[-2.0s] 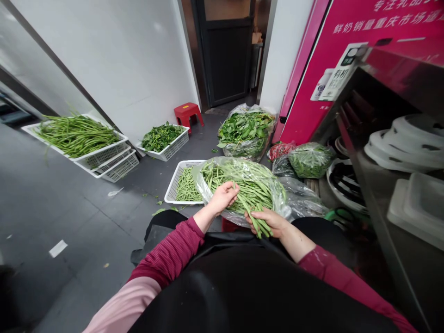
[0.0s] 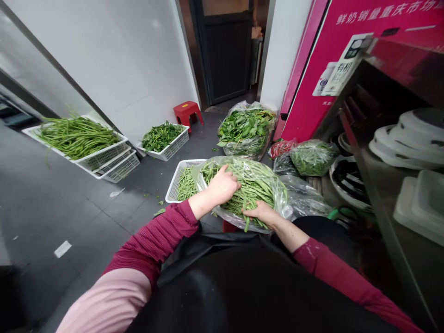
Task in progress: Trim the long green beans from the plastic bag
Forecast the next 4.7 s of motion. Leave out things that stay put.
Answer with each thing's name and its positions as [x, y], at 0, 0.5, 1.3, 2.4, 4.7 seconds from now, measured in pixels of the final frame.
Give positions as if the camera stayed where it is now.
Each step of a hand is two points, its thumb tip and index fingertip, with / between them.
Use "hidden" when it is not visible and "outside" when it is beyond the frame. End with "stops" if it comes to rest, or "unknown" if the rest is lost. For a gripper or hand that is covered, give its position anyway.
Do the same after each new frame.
bunch of long green beans: [254, 212] [262, 206] [259, 219] [256, 225] [245, 201]
single long green bean: hidden [267, 181] [248, 192] hidden hidden
left hand: [236, 185]/[237, 187] [253, 215]/[254, 219] [244, 178]/[247, 185] [249, 197]/[247, 202] [229, 224]/[229, 225]
right hand: [245, 212]/[245, 208] [259, 199]/[257, 198] [253, 213]/[251, 214] [246, 218]/[246, 218] [245, 212]/[243, 212]

